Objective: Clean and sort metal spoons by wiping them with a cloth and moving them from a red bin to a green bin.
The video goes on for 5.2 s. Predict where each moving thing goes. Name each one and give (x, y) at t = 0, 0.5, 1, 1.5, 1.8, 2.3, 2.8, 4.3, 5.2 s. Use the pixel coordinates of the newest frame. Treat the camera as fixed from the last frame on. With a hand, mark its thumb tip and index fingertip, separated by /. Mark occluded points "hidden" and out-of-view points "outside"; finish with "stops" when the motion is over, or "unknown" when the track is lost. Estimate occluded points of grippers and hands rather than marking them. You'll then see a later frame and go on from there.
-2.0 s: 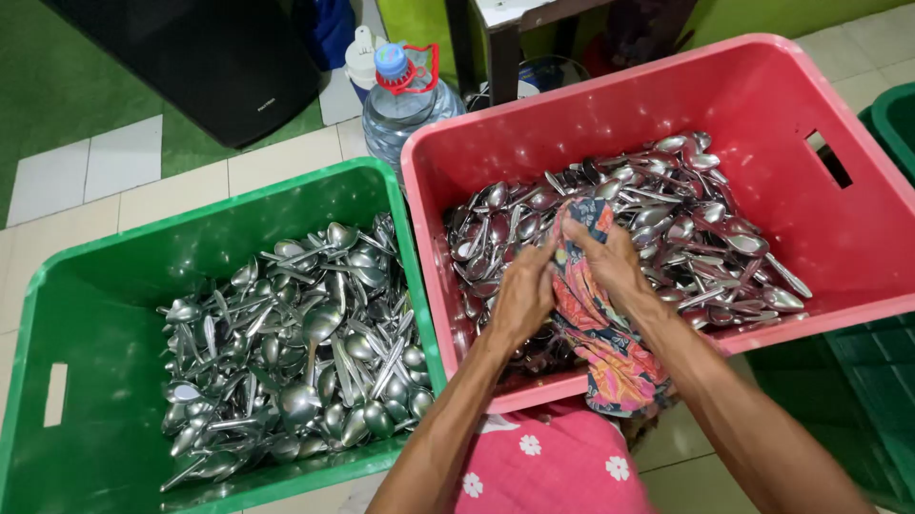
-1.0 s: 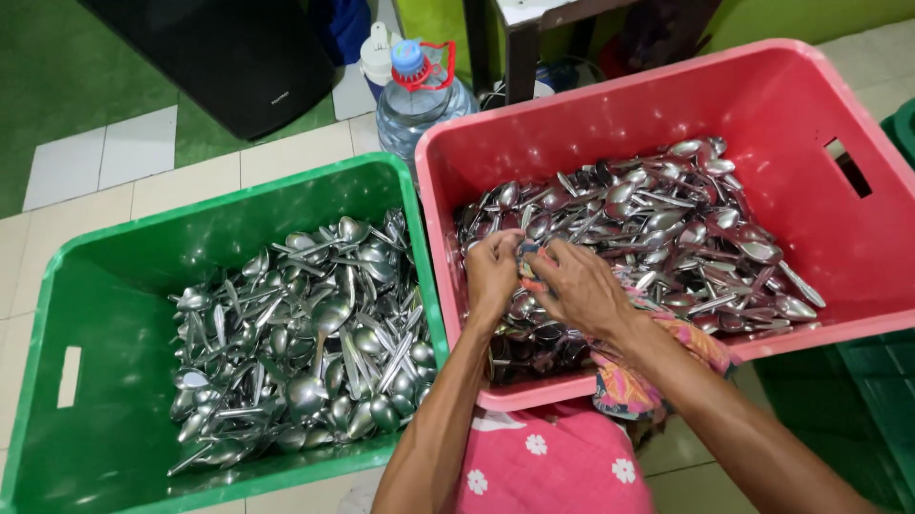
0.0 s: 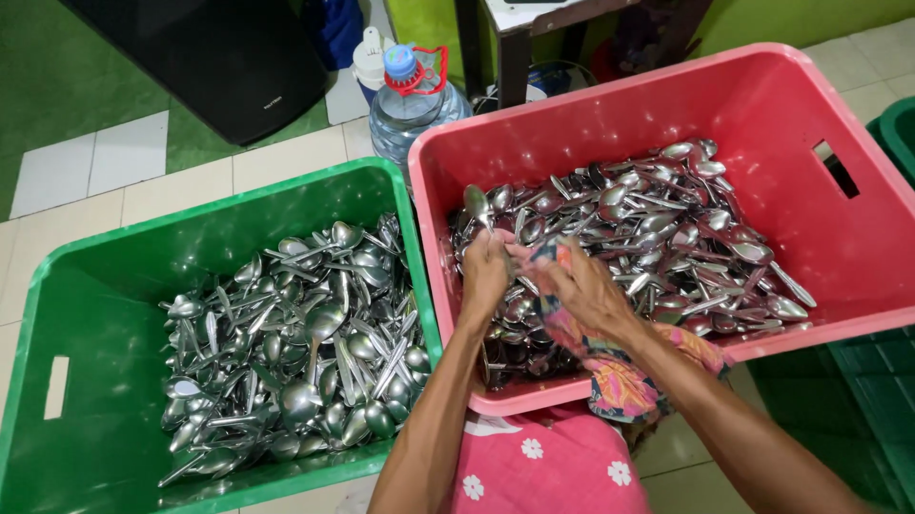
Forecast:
floral cloth: (615, 357) (626, 355) (617, 334) (622, 331) (622, 336) (627, 330) (633, 339) (631, 336) (617, 355)
metal spoon: (486, 221) (555, 243) (545, 258) hidden hidden hidden hidden hidden hidden
metal spoon: hidden hidden hidden hidden hidden hidden (510, 224) (522, 234) (525, 258)
left hand: (508, 238)/(527, 240) (533, 260)/(556, 278) (533, 269)/(538, 284) (496, 228)/(487, 211) (517, 241)/(515, 240) (507, 249)/(510, 256) (503, 211)/(500, 216) (497, 225)/(501, 230) (522, 234)/(521, 241)
right hand: (544, 267)/(559, 272) (572, 232)/(574, 223) (598, 226)/(615, 227) (618, 216)/(635, 214) (609, 218)/(626, 214) (608, 212)/(618, 210) (615, 215)/(627, 207) (610, 225)/(607, 229) (536, 287)/(548, 281)

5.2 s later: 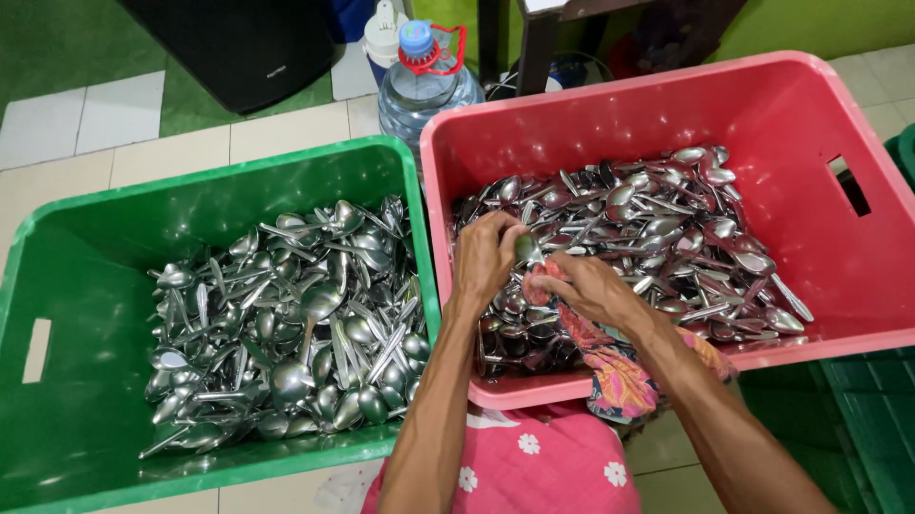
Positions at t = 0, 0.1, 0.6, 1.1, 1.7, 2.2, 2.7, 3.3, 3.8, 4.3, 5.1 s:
floral cloth: (612, 357) (612, 357) (616, 352) (615, 355) (627, 361) (620, 358) (624, 356) (625, 334) (626, 355) (624, 327) (616, 345)
metal spoon: (526, 253) (527, 252) (548, 215) (529, 212) (559, 240) (574, 251) (569, 246) (586, 271) (570, 243) (599, 242) (574, 256)
left hand: (525, 229)/(523, 236) (521, 228)/(520, 235) (572, 242)/(566, 242) (549, 233)/(558, 244) (553, 244)/(564, 261) (554, 253)/(563, 271) (550, 252)/(566, 261) (570, 271)/(575, 278) (559, 251)/(567, 260) (572, 267)/(590, 277) (566, 239)/(547, 207)
right hand: (536, 283)/(548, 278) (534, 279)/(549, 280) (556, 261)/(561, 254) (551, 267)/(555, 267) (584, 243)/(586, 224) (602, 225)/(613, 217) (595, 227)/(593, 205) (627, 222)/(631, 208) (581, 235)/(593, 221) (650, 197)/(633, 194) (557, 243)/(558, 255)

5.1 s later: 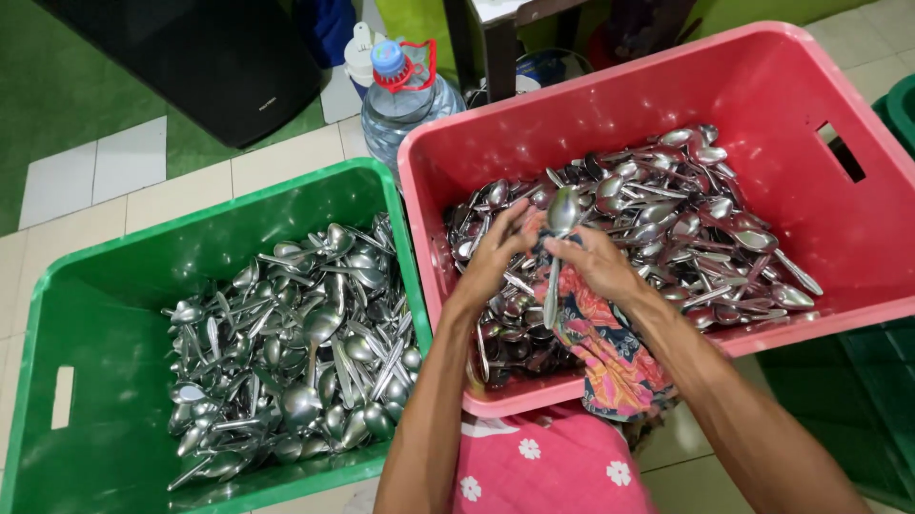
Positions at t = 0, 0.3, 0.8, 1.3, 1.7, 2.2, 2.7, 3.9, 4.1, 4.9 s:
floral cloth: (608, 336) (613, 349) (621, 358) (623, 359) (612, 338) (608, 324) (614, 327) (622, 354) (621, 354) (624, 361)
metal spoon: (558, 250) (542, 267) (515, 263) (504, 238) (441, 238) hidden hidden hidden hidden hidden
metal spoon: hidden hidden hidden hidden hidden hidden hidden (520, 221) (527, 232) (501, 227)
left hand: (543, 234)/(527, 203) (532, 217)/(545, 219) (500, 211)/(531, 211) (489, 197)/(515, 193) (376, 193)/(406, 184) (315, 175)/(285, 165) (487, 240)/(469, 233) (518, 221)/(527, 236) (527, 220)/(532, 236) (461, 190)/(471, 200)
right hand: (538, 238)/(543, 250) (537, 259)/(542, 280) (572, 218)/(574, 198) (541, 265)/(512, 255) (581, 235)/(567, 227) (602, 209)/(600, 210) (597, 210)/(597, 209) (549, 247)/(535, 230) (547, 251)/(533, 238) (565, 275)/(567, 263)

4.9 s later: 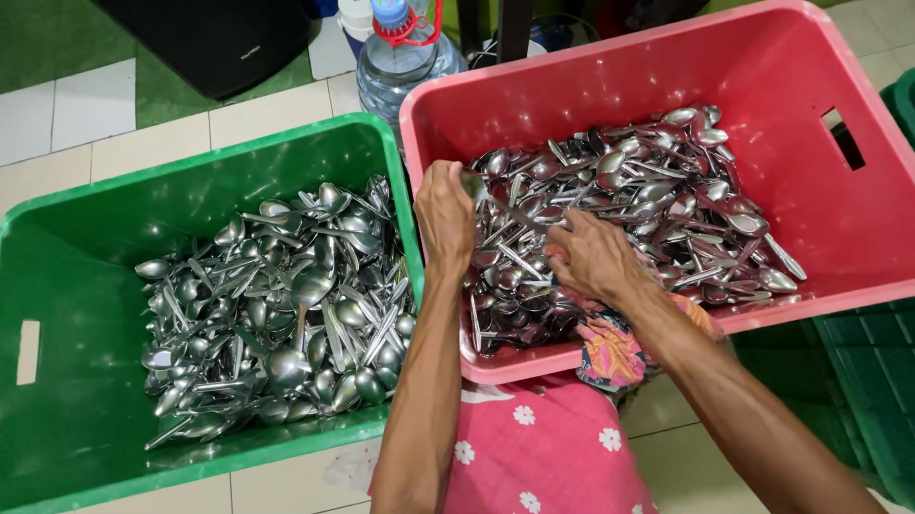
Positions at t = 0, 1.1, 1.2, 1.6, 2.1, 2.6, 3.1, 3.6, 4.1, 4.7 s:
floral cloth: (612, 343) (605, 316) (605, 313) (614, 332) (616, 331) (604, 294) (608, 288) (610, 311) (600, 326) (604, 336)
metal spoon: (497, 204) (511, 177) (530, 185) (566, 215) (563, 183) (567, 201) (576, 202) (586, 217) (554, 243) (499, 192)
left hand: (458, 164)/(467, 176) (513, 199)/(522, 212) (522, 204)/(533, 220) (560, 221)/(566, 241) (539, 215)/(554, 226) (551, 221)/(558, 230) (554, 221)/(563, 224) (571, 221)/(573, 221) (549, 180)/(572, 190) (484, 162)/(503, 157)
right hand: (558, 257)/(560, 245) (568, 223)/(568, 208) (585, 207)/(591, 184) (581, 201)/(585, 192) (558, 202)/(546, 186) (622, 184)/(626, 171) (630, 181)/(632, 183) (587, 203)/(590, 207) (547, 225)/(536, 237) (544, 278)/(557, 304)

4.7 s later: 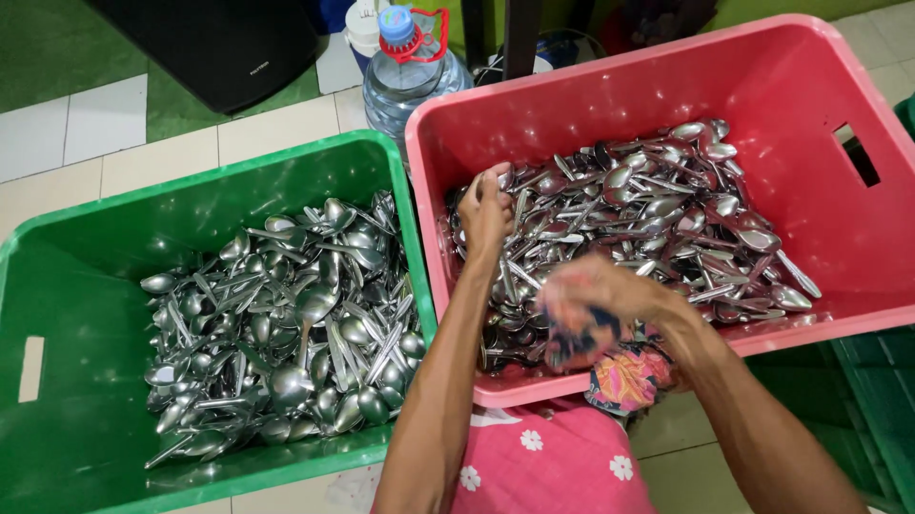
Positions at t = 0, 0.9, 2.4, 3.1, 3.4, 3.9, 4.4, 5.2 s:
floral cloth: (608, 350) (604, 346) (610, 360) (613, 318) (614, 350) (632, 305) (635, 297) (642, 277)
metal spoon: (503, 203) (522, 218) (518, 184) (563, 211) (549, 210) (379, 190) hidden hidden
left hand: (488, 173)/(507, 168) (485, 162)/(501, 168) (525, 201)/(543, 194) (544, 224)/(551, 226) (545, 224)/(556, 217) (389, 216)/(369, 198) (504, 212)/(500, 204) (545, 239)/(538, 242)
right hand: (547, 290)/(560, 316) (545, 262)/(560, 266) (541, 262)/(540, 246) (619, 178)/(638, 169) (556, 200)/(564, 199) (645, 169)/(662, 171) (656, 185)/(648, 187) (667, 178)/(683, 175)

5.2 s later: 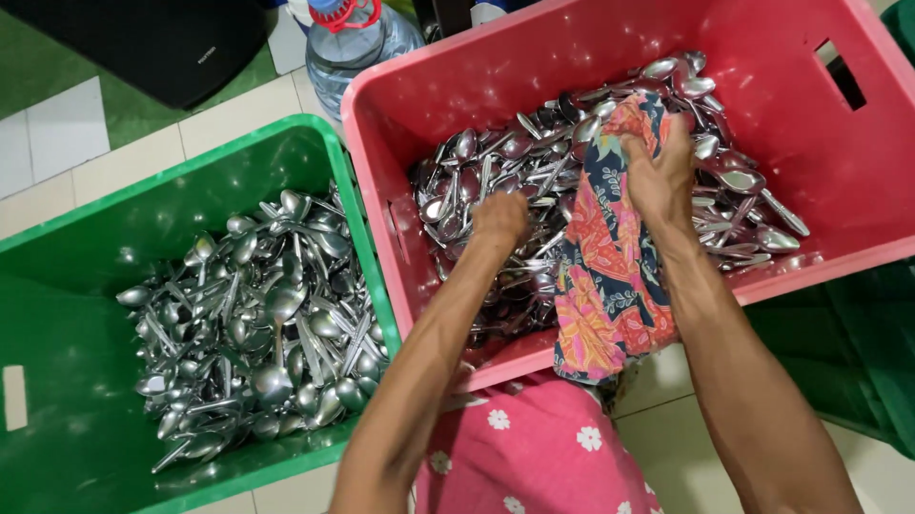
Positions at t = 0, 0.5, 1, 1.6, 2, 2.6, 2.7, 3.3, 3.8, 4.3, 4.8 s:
floral cloth: (612, 250) (603, 265) (590, 275) (596, 323) (591, 322) (594, 324) (593, 326) (594, 324) (591, 307) (575, 283) (582, 292)
metal spoon: hidden (514, 203) (518, 217) (508, 212) (512, 195) (508, 190) (510, 195) (501, 206) (513, 205) (513, 198) (558, 179)
left hand: (517, 217)/(512, 221) (476, 249)/(481, 249) (496, 272)/(501, 253) (496, 225)/(512, 241) (491, 227)/(509, 238) (489, 226)/(508, 239) (491, 230)/(508, 244) (490, 228)/(506, 238) (497, 236)/(506, 245) (495, 224)/(501, 229) (559, 270)/(513, 212)
right hand: (626, 140)/(645, 134) (588, 151)/(595, 147) (544, 178)/(548, 160) (524, 195)/(531, 185) (544, 169)/(550, 150) (525, 191)/(533, 180) (529, 182)/(533, 169) (513, 196)/(502, 173) (569, 158)/(560, 151) (547, 149)/(537, 173) (564, 149)/(565, 165)

